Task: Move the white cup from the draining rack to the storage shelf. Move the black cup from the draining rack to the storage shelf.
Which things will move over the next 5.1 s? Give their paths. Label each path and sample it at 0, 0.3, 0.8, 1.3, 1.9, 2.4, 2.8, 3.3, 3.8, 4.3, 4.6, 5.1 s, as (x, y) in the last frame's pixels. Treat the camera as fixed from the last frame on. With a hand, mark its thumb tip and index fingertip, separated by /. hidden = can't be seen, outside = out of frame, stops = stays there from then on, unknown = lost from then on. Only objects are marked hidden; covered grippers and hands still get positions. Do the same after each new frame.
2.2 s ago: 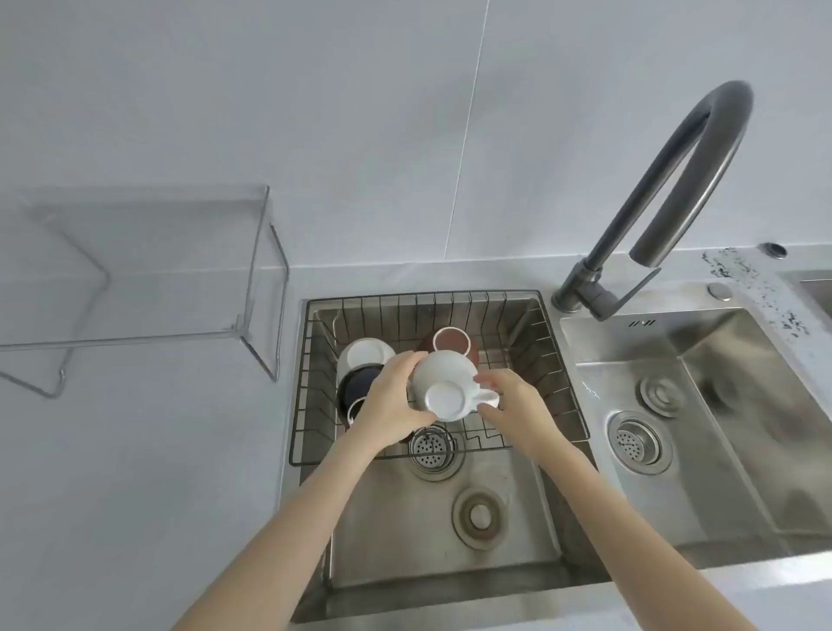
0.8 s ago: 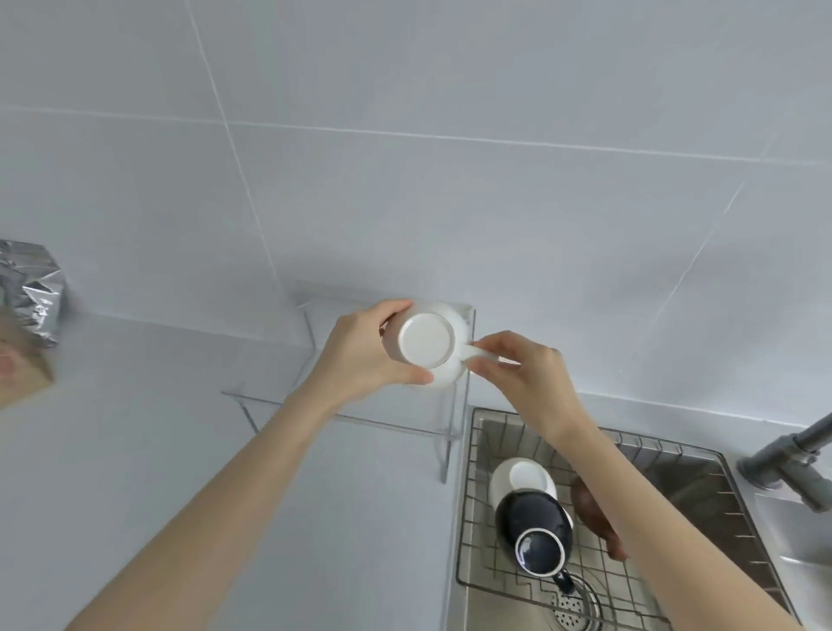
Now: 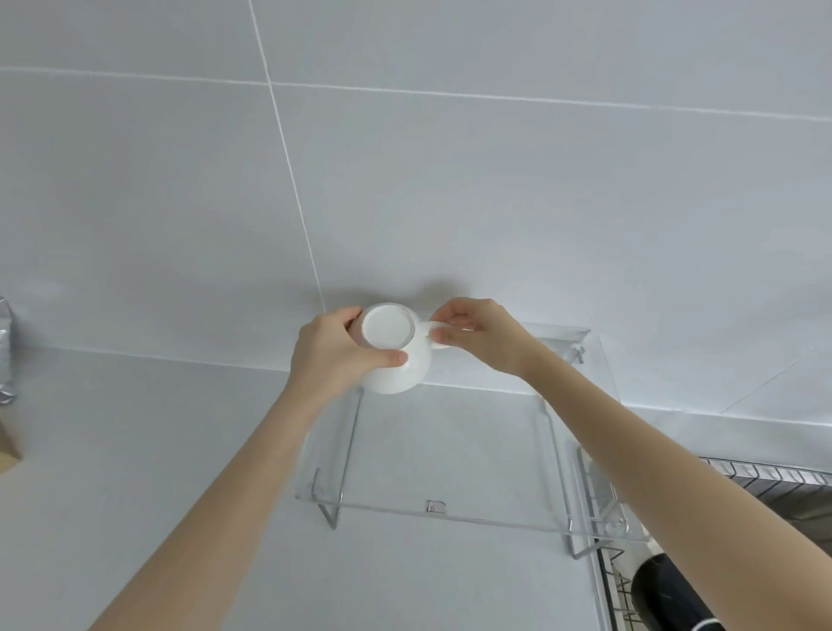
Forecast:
black cup: (671, 597) (671, 597) (671, 597) (671, 597) (688, 606) (755, 560) (701, 471) (405, 436) (371, 445) stops
white cup: (641, 553) (641, 553) (641, 553) (641, 553) (641, 553) (641, 553) (641, 553) (641, 553) (641, 553) (641, 553) (641, 553) (671, 556)
left hand: (410, 360)/(382, 333) (408, 357)/(386, 329) (440, 349)/(396, 287) outside/(781, 534) outside/(714, 570) outside/(772, 512) (820, 597)/(706, 446) (435, 510)/(401, 419) (372, 495)/(377, 419) (378, 495)/(381, 424) (477, 478)/(452, 362) (742, 616)/(716, 528)
right hand: (433, 334)/(429, 330) (428, 335)/(425, 330) (480, 330)/(474, 300) outside outside outside/(827, 618) (828, 494)/outside (470, 422)/(456, 420) (424, 435)/(419, 437) (432, 432)/(422, 426) (584, 413)/(563, 393) (778, 561)/(752, 539)

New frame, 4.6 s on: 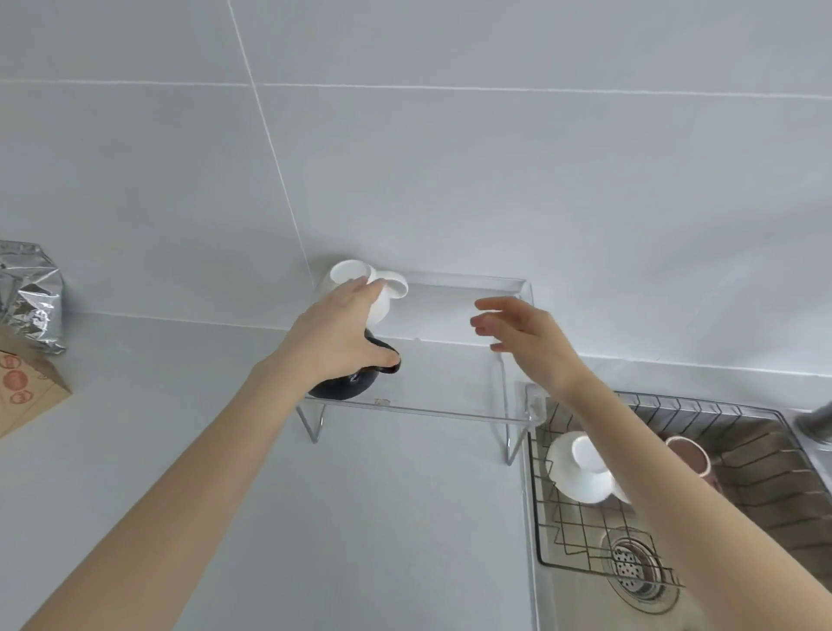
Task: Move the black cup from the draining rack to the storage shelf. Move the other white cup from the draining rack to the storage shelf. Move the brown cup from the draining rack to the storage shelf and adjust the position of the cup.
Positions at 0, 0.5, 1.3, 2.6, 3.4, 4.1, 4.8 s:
white cup: (581, 467) (595, 469) (596, 459) (472, 304) stops
brown cup: (690, 462) (690, 462) (690, 462) (690, 462) (690, 462) (685, 464) (700, 408)
left hand: (399, 359)/(387, 284) (624, 488)/(615, 428) (617, 475)/(600, 423) (486, 313)/(464, 294) (656, 391)/(649, 341) (682, 498)/(656, 435) (714, 452)/(673, 385)
right hand: (485, 320)/(472, 307) (661, 451)/(646, 438) (651, 484)/(650, 481) (510, 305)/(512, 312) (693, 360)/(684, 347) (694, 492)/(708, 460) (730, 435)/(727, 404)

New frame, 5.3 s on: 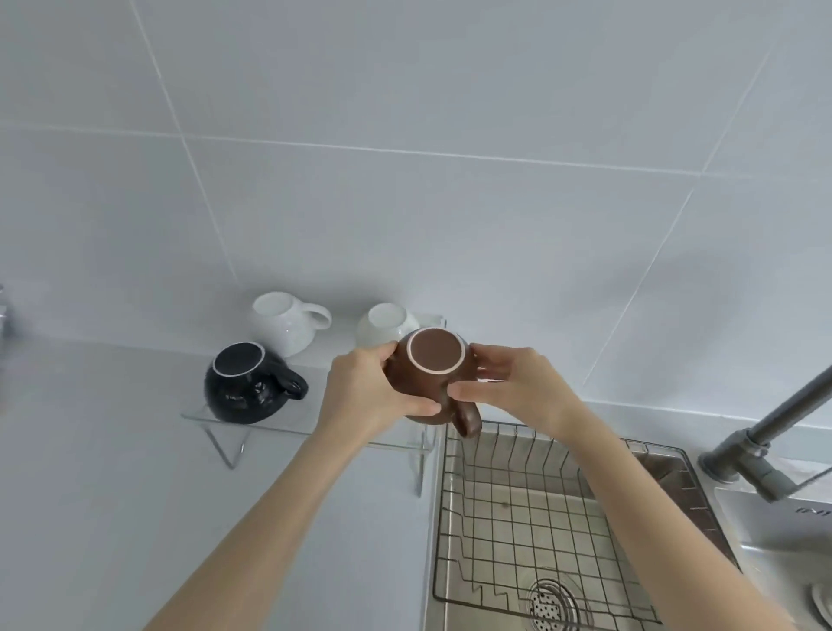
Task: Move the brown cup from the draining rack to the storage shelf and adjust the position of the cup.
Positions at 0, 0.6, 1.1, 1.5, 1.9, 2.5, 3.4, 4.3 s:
brown cup: (433, 373) (373, 389) (372, 395) (367, 394) (368, 398) stops
left hand: (444, 414)/(420, 363) (375, 414)/(354, 385) (374, 422)/(353, 386) (344, 350)/(362, 338) (345, 365)/(354, 351) (341, 357)/(348, 361) (378, 320)/(368, 331) (221, 397)/(223, 350)
right hand: (449, 394)/(449, 361) (378, 396)/(383, 376) (371, 403)/(390, 368) (381, 426)/(389, 408) (411, 415)/(401, 395) (413, 393)/(412, 379) (428, 336)/(425, 326) (299, 401)/(291, 379)

